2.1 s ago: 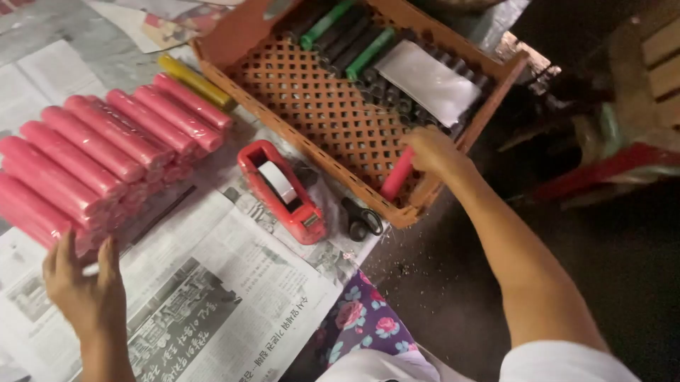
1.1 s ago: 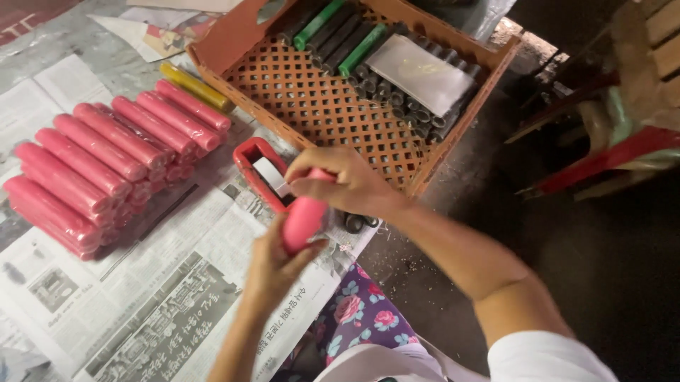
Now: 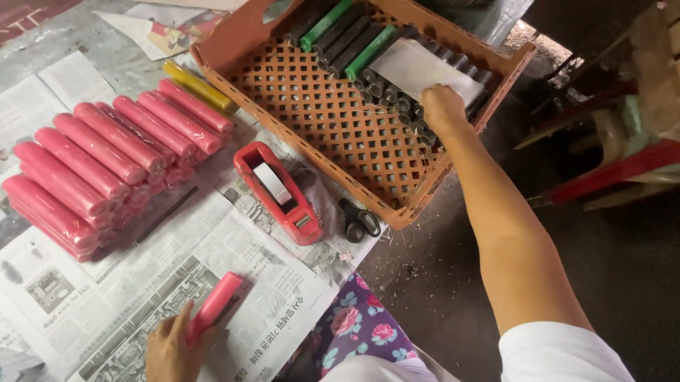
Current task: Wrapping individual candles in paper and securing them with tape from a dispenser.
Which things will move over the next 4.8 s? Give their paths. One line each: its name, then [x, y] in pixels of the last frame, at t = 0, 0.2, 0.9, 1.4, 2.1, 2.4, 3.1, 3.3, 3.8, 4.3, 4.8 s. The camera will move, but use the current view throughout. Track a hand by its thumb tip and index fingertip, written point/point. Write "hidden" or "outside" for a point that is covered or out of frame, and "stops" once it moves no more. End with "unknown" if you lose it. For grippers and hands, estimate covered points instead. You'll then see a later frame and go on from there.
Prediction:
pink candle: [210, 310] [210, 309] [219, 313] [214, 319] [204, 331] [245, 334] [256, 291] [246, 286] [174, 316] [183, 313] [188, 311]
clear plastic wrapping sheet: [425, 74] [426, 74] [418, 76] [119, 301] [181, 330] [194, 338] [188, 309] [184, 298] [184, 315] stops
left hand: [211, 334]/[193, 302] [216, 333]/[190, 303] [224, 335]/[199, 309] [214, 341]/[189, 326] [211, 351]/[185, 338] [186, 338]/[179, 339] [199, 317]/[196, 316] [193, 313]/[193, 315] [206, 317]/[208, 317] [197, 322]/[205, 324] [201, 321]/[207, 324]
right hand: [436, 108]/[429, 112] [438, 102]/[433, 109] [427, 48]/[422, 63] [168, 278]/[147, 289] [230, 316]/[208, 314] [262, 325]/[247, 319] [278, 301]/[261, 282] [269, 299]/[254, 278] [199, 311]/[180, 299] [204, 307]/[191, 296] [206, 297]/[189, 294]

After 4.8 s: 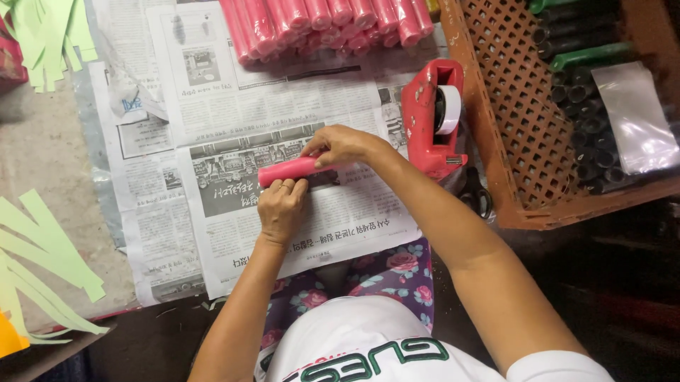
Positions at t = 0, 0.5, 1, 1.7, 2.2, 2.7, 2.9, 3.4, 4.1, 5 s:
pink candle: [294, 170] [296, 169] [304, 164] [318, 159] [319, 160] [315, 159] [316, 160] [312, 157] [309, 155] [293, 168]
clear plastic wrapping sheet: [294, 170] [296, 169] [304, 164] [319, 157] [320, 157] [316, 158] [317, 158] [312, 157] [309, 155] [293, 160]
left hand: [301, 185]/[302, 191] [302, 183]/[303, 189] [302, 168]/[299, 175] [305, 169]/[308, 157] [306, 170]/[307, 159] [298, 170]/[304, 156] [299, 170]/[304, 158] [300, 159]/[306, 151] [296, 160]/[301, 150] [299, 148]/[291, 120]
right hand: [317, 169]/[303, 157] [320, 177]/[304, 161] [317, 169]/[305, 156] [396, 161]/[393, 159] [453, 152]/[453, 150] [444, 179]/[440, 179] [401, 190]/[398, 190] [316, 165]/[314, 153] [322, 159]/[317, 153] [310, 172]/[312, 160]

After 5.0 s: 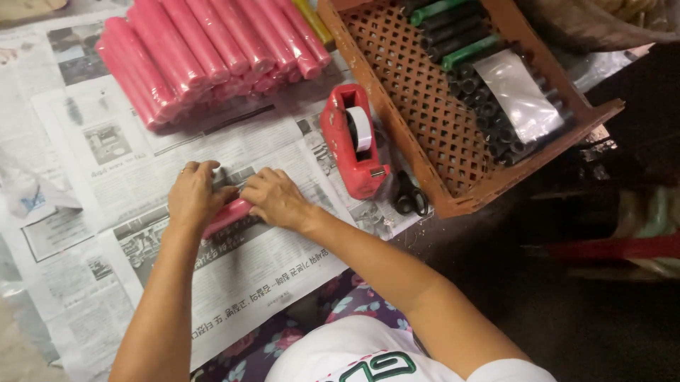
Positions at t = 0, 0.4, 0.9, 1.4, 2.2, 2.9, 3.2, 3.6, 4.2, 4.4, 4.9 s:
pink candle: [232, 213] [230, 215] [228, 217] [237, 210] [252, 211] [262, 194] [262, 193] [260, 193] [255, 197] [256, 192] [257, 188]
clear plastic wrapping sheet: [229, 206] [230, 209] [229, 210] [237, 205] [252, 211] [262, 194] [262, 193] [260, 193] [255, 197] [256, 192] [257, 188]
left hand: [233, 192]/[217, 167] [234, 194]/[228, 187] [235, 195]/[232, 187] [245, 219]/[234, 178] [246, 223]/[249, 206] [247, 212]/[248, 197] [248, 212]/[247, 198] [246, 211]/[247, 200] [241, 223]/[246, 207] [236, 223]/[245, 196] [253, 205]/[247, 193]
right hand: [250, 213]/[249, 200] [251, 214]/[251, 204] [253, 212]/[250, 202] [243, 212]/[249, 203] [260, 217]/[249, 197] [376, 157]/[377, 156] [387, 179]/[387, 179] [301, 204]/[302, 210] [258, 201]/[272, 204] [259, 201]/[268, 197] [275, 202]/[274, 196]

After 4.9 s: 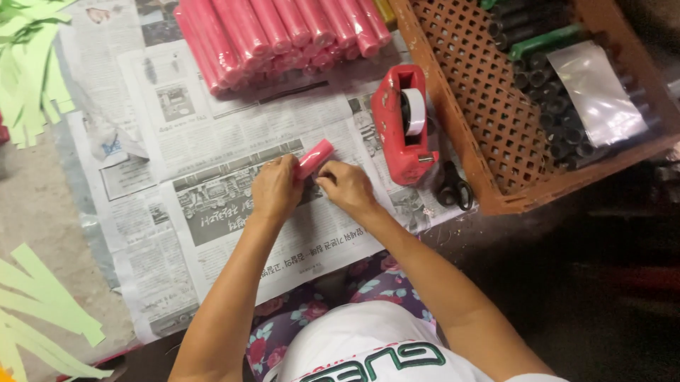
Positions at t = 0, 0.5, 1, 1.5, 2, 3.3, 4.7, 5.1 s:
left hand: [298, 181]/[294, 169] [297, 182]/[296, 168] [296, 183]/[297, 168] [301, 181]/[303, 176] [297, 184]/[296, 168] [292, 193]/[281, 177] [292, 197]/[285, 179] [304, 169]/[278, 133]
right hand: [319, 180]/[319, 175] [433, 155]/[436, 150] [433, 171]/[433, 172] [334, 151]/[341, 163] [333, 155]/[339, 159] [391, 197]/[391, 199] [299, 191]/[306, 187] [308, 161]/[307, 138]

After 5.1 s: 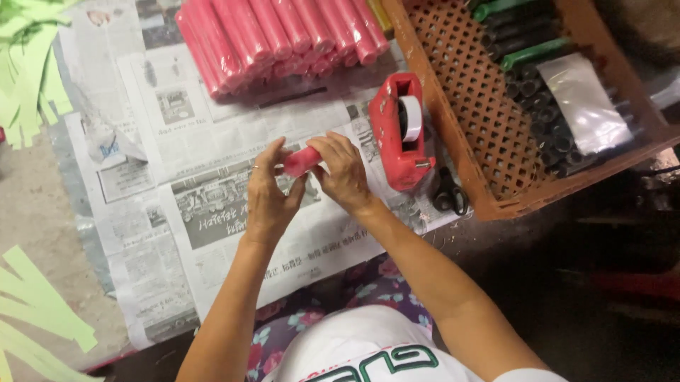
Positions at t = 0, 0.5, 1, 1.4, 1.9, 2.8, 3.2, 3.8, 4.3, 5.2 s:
pink candle: [302, 161] [322, 166] [323, 165] [319, 162] [316, 163] [329, 172] [330, 172] [328, 175] [326, 168] [332, 170]
clear plastic wrapping sheet: [302, 161] [322, 166] [323, 165] [319, 162] [316, 163] [329, 172] [330, 172] [328, 175] [326, 168] [332, 170]
left hand: [305, 173]/[280, 137] [334, 173]/[315, 145] [335, 167]/[317, 144] [332, 161]/[310, 135] [328, 168]/[307, 123] [340, 182]/[319, 144] [341, 181]/[331, 153] [343, 174]/[319, 156] [345, 163]/[314, 149] [344, 170]/[339, 143]
right hand: [308, 166]/[307, 142] [434, 146]/[439, 141] [438, 173]/[440, 178] [377, 182]/[375, 182] [345, 127]/[327, 138] [326, 154]/[330, 135] [356, 138]/[357, 125] [431, 152]/[431, 158] [383, 191]/[380, 192] [325, 156]/[333, 146]

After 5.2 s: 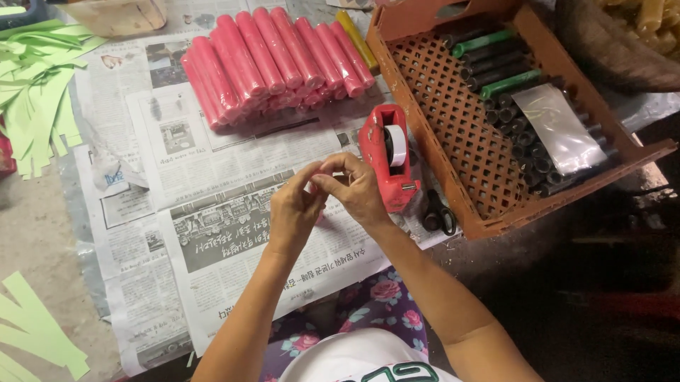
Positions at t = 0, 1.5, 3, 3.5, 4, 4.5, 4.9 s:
pink candle: [318, 191] [315, 188] [310, 176] [314, 175] [323, 177] [313, 180] [315, 177]
clear plastic wrapping sheet: [318, 191] [315, 188] [310, 176] [314, 175] [323, 177] [313, 180] [315, 177]
left hand: [329, 191]/[324, 166] [333, 193]/[312, 171] [326, 183]/[307, 152] [324, 181]/[318, 157] [331, 192]/[317, 150] [326, 185]/[308, 164] [330, 179]/[310, 164]
right hand: [311, 178]/[318, 169] [312, 211]/[315, 181] [344, 158]/[315, 164] [313, 168]/[316, 160] [320, 155]/[313, 146] [411, 166]/[413, 169] [424, 201]/[422, 205]

